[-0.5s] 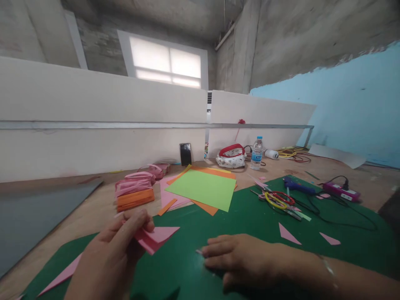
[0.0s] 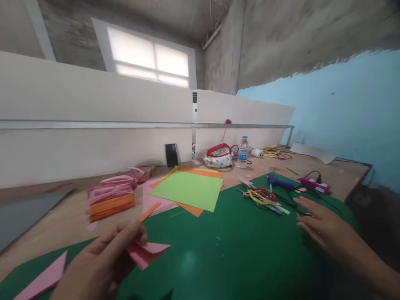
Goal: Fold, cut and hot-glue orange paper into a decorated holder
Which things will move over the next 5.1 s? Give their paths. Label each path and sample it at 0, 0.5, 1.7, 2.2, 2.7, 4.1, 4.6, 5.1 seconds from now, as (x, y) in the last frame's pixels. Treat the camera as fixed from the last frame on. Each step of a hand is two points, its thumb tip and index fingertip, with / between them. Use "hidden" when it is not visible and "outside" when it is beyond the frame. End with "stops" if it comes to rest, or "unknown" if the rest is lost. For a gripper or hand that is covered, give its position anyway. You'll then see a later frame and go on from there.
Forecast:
folded pink paper: (134, 251) (143, 253) (172, 232) (173, 242) (172, 224) (179, 229) (180, 231) (178, 238)
right hand: (298, 224)/(290, 222) (146, 277)/(146, 254) (181, 242)/(183, 243) (188, 233)/(175, 233) (187, 219)/(177, 209) (186, 225)/(193, 222) (185, 228)/(189, 221) (183, 238)/(185, 228)

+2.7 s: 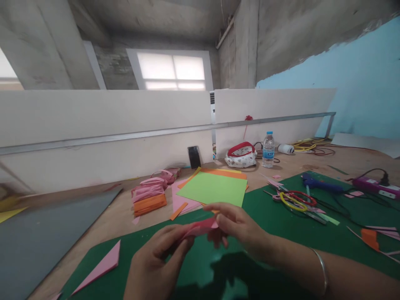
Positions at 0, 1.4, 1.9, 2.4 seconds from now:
folded pink paper: (200, 227) (207, 234) (208, 236) (206, 243)
right hand: (213, 225)/(203, 213) (213, 231)/(220, 228) (213, 233)/(215, 226) (211, 243)/(212, 233)

